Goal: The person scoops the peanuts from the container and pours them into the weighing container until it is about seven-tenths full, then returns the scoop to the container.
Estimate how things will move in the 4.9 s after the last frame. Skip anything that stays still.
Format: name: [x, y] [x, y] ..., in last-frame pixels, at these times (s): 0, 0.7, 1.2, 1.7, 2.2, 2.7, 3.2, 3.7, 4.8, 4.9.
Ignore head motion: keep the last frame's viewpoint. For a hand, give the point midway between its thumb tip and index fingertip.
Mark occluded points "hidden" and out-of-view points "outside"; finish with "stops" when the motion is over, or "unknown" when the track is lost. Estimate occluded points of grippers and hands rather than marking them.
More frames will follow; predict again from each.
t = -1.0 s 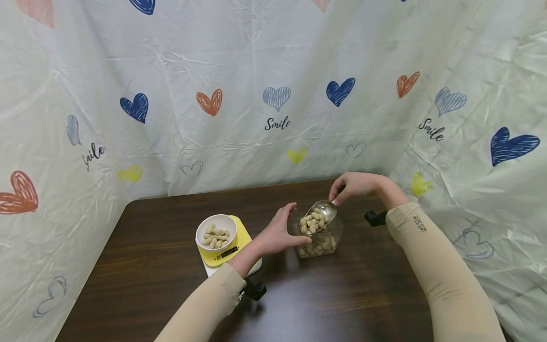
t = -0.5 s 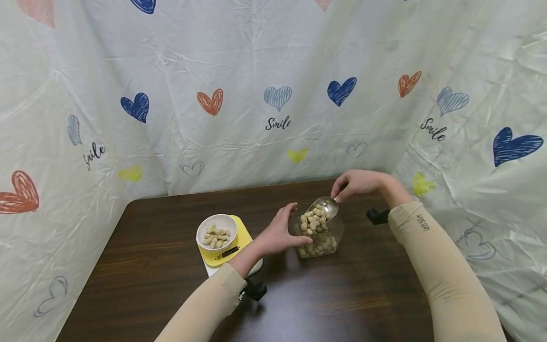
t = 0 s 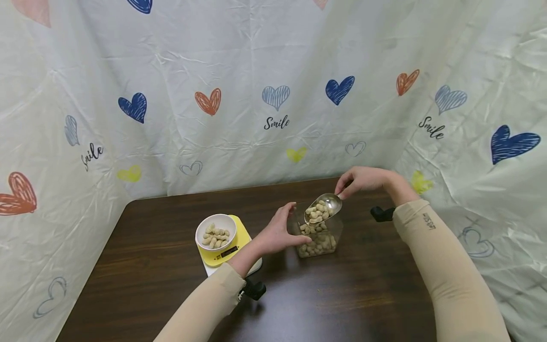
metal scoop: [323, 208] [317, 204] [301, 207] [279, 207] [255, 210] [240, 214] [236, 210] [235, 208] [255, 201] [260, 201]
scoopful of peanuts: [318, 212] [312, 207] [296, 210] [274, 209] [251, 212] [236, 218] [228, 220] hidden hidden hidden
left hand: [311, 220] [302, 219] [259, 224] [213, 227] [214, 233] stops
right hand: [346, 197] [342, 195] [329, 198] [307, 199] [283, 203] [265, 206] [258, 202] [257, 198] [280, 192] [284, 191]

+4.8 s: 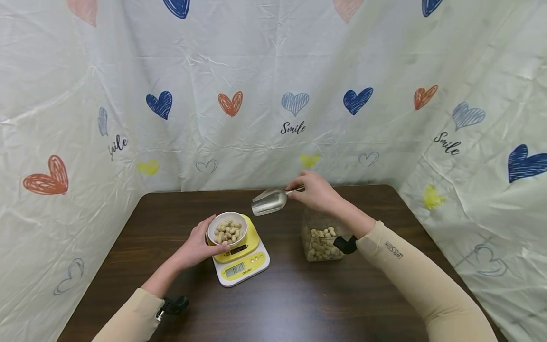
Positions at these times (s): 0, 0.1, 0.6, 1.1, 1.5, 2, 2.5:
metal scoop: [270, 201] [275, 201] [296, 199] [320, 199] [335, 205] [329, 223] [326, 229]
right hand: [294, 194] [299, 194] [323, 192] [348, 193] [361, 200] [353, 215] [346, 220]

